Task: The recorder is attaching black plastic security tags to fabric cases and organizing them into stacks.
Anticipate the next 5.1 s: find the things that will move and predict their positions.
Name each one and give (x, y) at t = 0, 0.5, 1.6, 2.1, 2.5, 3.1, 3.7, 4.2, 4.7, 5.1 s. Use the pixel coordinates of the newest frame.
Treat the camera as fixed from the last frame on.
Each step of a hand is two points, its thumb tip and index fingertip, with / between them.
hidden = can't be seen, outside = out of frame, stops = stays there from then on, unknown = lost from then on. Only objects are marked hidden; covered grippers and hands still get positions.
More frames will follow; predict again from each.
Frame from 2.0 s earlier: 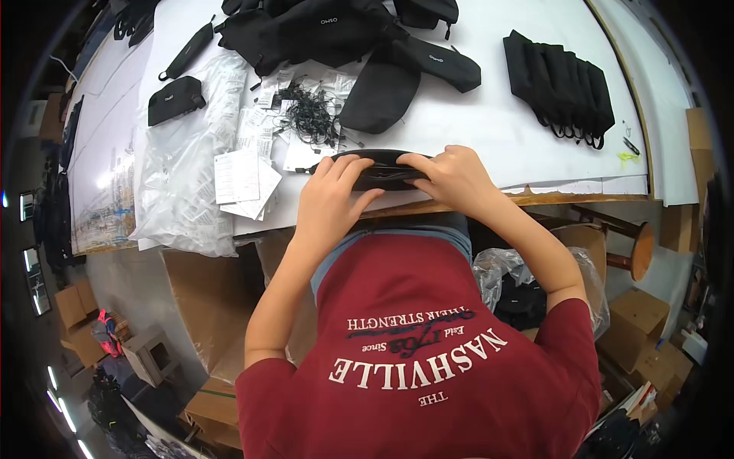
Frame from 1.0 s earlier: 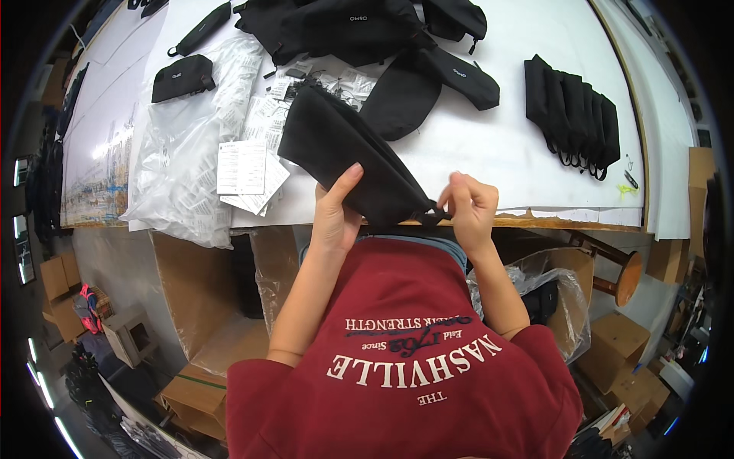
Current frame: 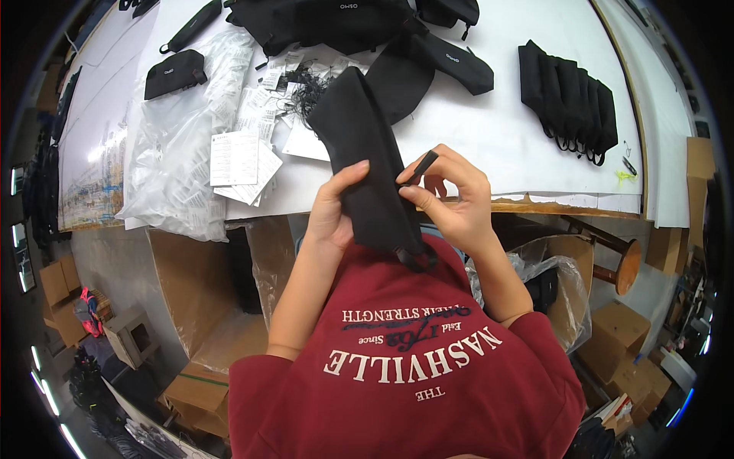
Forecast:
black fabric zip case: (365, 161) (324, 148) (412, 171) (643, 123) (604, 124) (613, 125) stops
folded black and white hang tag: (234, 158) (234, 158) (234, 158) (234, 158) (233, 156) (229, 157) (245, 167) (323, 168) (339, 176) (334, 176)
black string tag fastener: hidden hidden hidden hidden hidden (394, 127) (423, 115) (394, 168) (377, 177) (373, 180)
left hand: (355, 164)/(378, 158) (307, 142)/(334, 134) (341, 163)/(347, 158) (205, 181)/(189, 173) (228, 180)/(204, 169) (234, 160)/(202, 160) (241, 173)/(227, 157) (349, 179)/(337, 154) (370, 176)/(356, 160) (367, 176)/(356, 163)
right hand: (404, 190)/(408, 180) (426, 178)/(436, 158) (451, 160)/(446, 153) (652, 154)/(647, 152) (617, 139)/(609, 144) (416, 123)/(421, 121) (475, 106)/(473, 112) (422, 150)/(415, 135) (387, 183)/(389, 163) (378, 183)/(384, 182)

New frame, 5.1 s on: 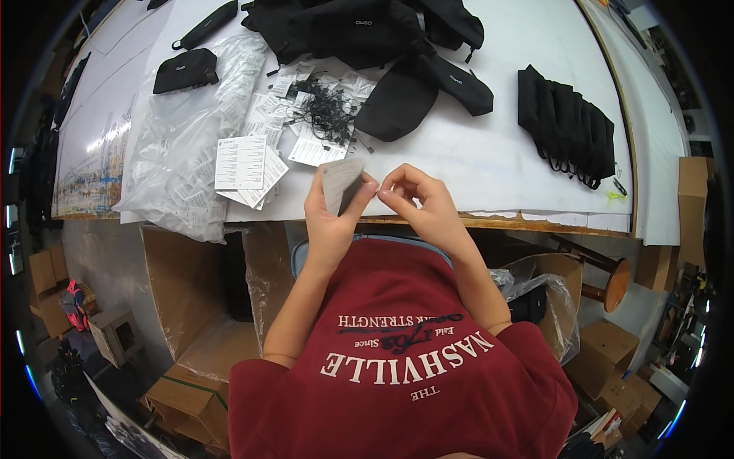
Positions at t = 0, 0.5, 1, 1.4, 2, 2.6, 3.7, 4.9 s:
black fabric zip case: (359, 30) (359, 30) (359, 30) (359, 30) (359, 30) (359, 30) (358, 29) (378, 125)
folded black and white hang tag: (341, 185) (333, 162) (370, 180) (375, 194) (395, 218) (394, 221) (425, 189) (416, 185)
black string tag fastener: (377, 190) (394, 192) (406, 178) (398, 173) (411, 188) (405, 190) (455, 165) (397, 192)
left hand: (372, 186)/(363, 173) (315, 168)/(334, 160) (364, 191)/(344, 182) (379, 199)/(380, 165) (393, 210)/(399, 186) (392, 206)/(397, 188) (426, 44)/(415, 49) (388, 193)/(387, 183)
right hand: (382, 194)/(387, 194) (411, 182)/(409, 183) (407, 184)/(413, 178) (396, 178)/(405, 175) (410, 193)/(408, 187) (407, 192)/(405, 190) (462, 175)/(451, 179) (400, 202)/(398, 194)

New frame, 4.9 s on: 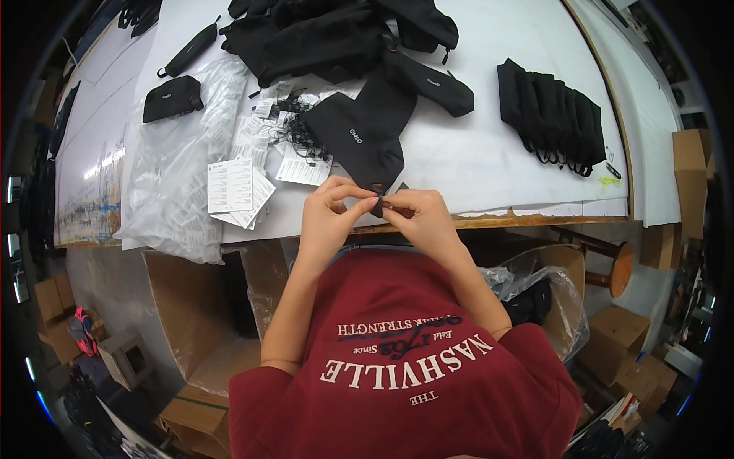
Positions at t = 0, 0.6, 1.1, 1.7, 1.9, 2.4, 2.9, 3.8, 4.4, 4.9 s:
black fabric zip case: (353, 139) (352, 142) (346, 138) (346, 138) (346, 138) (346, 138) (348, 153) (348, 197) (349, 185) (368, 215)
folded black and white hang tag: (400, 193) (396, 195) (393, 199) (397, 189) (396, 192) (392, 214) (408, 236) (418, 237) (411, 209) (510, 146)
black string tag fastener: (382, 202) (383, 206) (371, 189) (396, 201) (400, 204) (394, 214) hidden hidden (403, 190) (459, 169)
left hand: (373, 204)/(372, 193) (374, 211)/(373, 200) (343, 186)/(343, 184) (388, 204)/(389, 200) (393, 206)/(395, 203) (398, 228)/(395, 204) (428, 271)/(417, 263) (345, 216)/(349, 206) (358, 213)/(346, 203) (365, 233)/(358, 219)
right hand: (386, 211)/(383, 204) (384, 216)/(380, 207) (414, 192)/(420, 180) (415, 197)/(408, 188) (410, 202)/(410, 190) (401, 223)/(402, 212) (359, 182)/(361, 160) (386, 202)/(380, 177) (420, 221)/(420, 198) (531, 161)/(508, 156)

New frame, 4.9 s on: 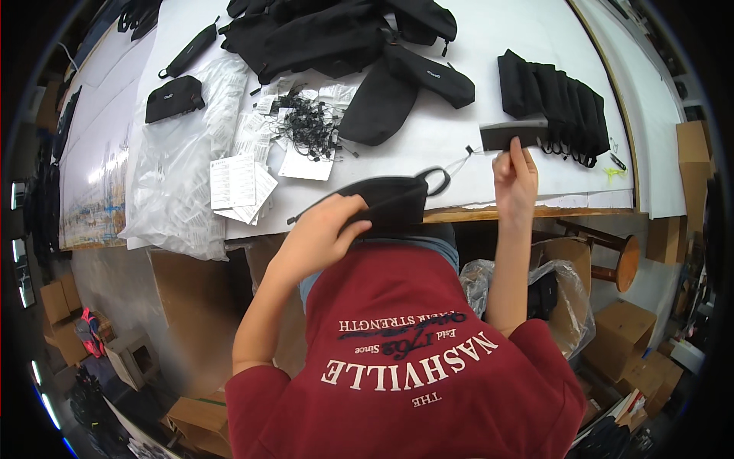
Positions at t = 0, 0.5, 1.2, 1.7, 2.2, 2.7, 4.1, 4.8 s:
black fabric zip case: (369, 207) (383, 226) (373, 222) (396, 179) (402, 181) (351, 171) (340, 174) (332, 173)
folded black and white hang tag: (512, 135) (470, 132) hidden hidden hidden hidden hidden hidden
left hand: (367, 226)/(361, 212) (377, 247)/(374, 234) (367, 233)/(371, 220) (344, 89)/(332, 82) (399, 182)/(398, 168) (371, 188)/(348, 159) (337, 159)/(351, 154) (323, 158)/(339, 151)
right hand: (533, 150)/(510, 146) (482, 127)/(465, 139) (392, 232)/(398, 222) (429, 197)/(426, 187) (426, 196)/(427, 185) (400, 199)/(409, 190) (395, 205)/(398, 198) (384, 225)/(385, 216)

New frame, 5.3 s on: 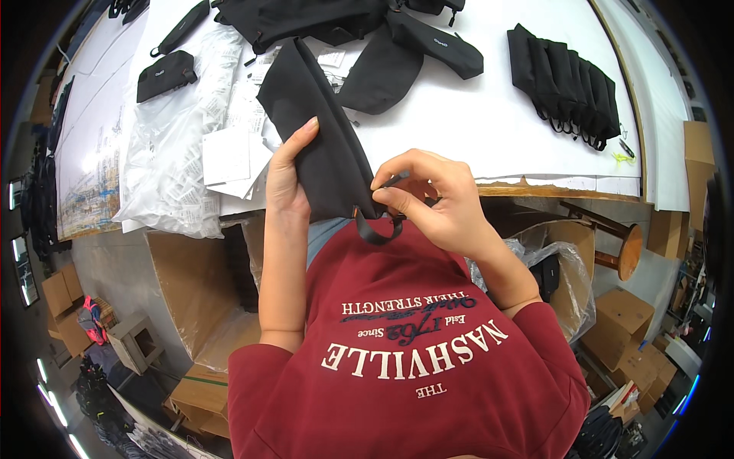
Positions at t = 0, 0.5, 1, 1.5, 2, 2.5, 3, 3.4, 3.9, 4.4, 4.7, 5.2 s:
black fabric zip case: (320, 134) (319, 134) (328, 128) (373, 143) (410, 142) (627, 124) (620, 117) stops
folded black and white hang tag: (227, 156) (227, 156) (227, 156) (227, 156) (227, 156) (227, 156) (224, 158) (225, 150) (223, 150) (289, 152) (289, 157) (312, 150)
black string tag fastener: hidden hidden hidden hidden hidden hidden hidden (365, 124) (362, 122) (438, 127) (470, 130) (404, 140)
left hand: (308, 126)/(325, 115) (306, 126)/(324, 117) (299, 127)/(317, 113) (321, 146)/(295, 126) (324, 144)/(326, 134) (208, 168)/(183, 162) (223, 171)/(196, 164) (215, 163)/(197, 165) (213, 161)/(191, 154) (288, 145)/(291, 127) (277, 150)/(288, 132) (290, 144)/(309, 141)
right hand: (384, 192)/(383, 185) (380, 194)/(379, 186) (394, 187)/(396, 150) (417, 147)/(418, 132) (447, 133)/(447, 124) (632, 141)/(629, 144) (629, 132)/(632, 137) (376, 125)/(380, 122) (376, 131)/(380, 128) (459, 136)/(463, 126) (425, 142)/(429, 136) (406, 144)/(407, 143)

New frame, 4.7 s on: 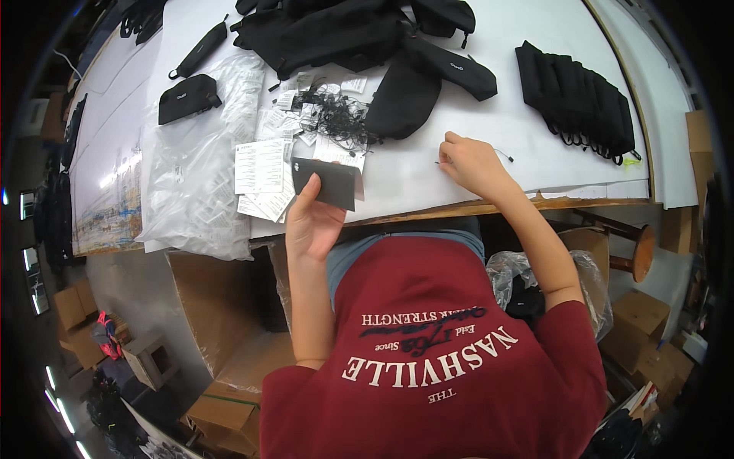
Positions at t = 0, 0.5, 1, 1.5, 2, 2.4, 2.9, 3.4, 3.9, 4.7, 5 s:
black fabric zip case: (404, 99) (404, 99) (404, 99) (404, 99) (404, 99) (404, 99) (404, 99) (404, 99) (404, 99) (380, 128) (380, 138)
folded black and white hang tag: (325, 184) (344, 177) (357, 176) (374, 163) (371, 168) (378, 171) (383, 181) (392, 189) (422, 222) (480, 180) (471, 182)
black string tag fastener: (487, 150) (429, 165) (411, 159) (390, 157) (388, 166) (404, 175) (417, 163) (410, 164) (430, 187) (491, 161) (482, 171)
left hand: (311, 177)/(318, 159) (321, 170)/(339, 167) (348, 172)/(349, 168) (392, 176)/(383, 160) (388, 180)/(379, 177) (387, 181)/(382, 169) (388, 183)/(378, 158) (393, 192)/(399, 163) (420, 185)/(419, 183) (351, 88)/(332, 74) (383, 170)/(380, 149)
right hand: (446, 164)/(449, 158) (431, 168)/(432, 167) (428, 152)/(417, 132) (429, 152)/(406, 136) (424, 154)/(403, 138) (405, 182)/(405, 176) (421, 169)/(423, 165) (413, 168)/(417, 160) (429, 185)/(424, 194) (493, 169)/(487, 174) (486, 179)/(481, 181)

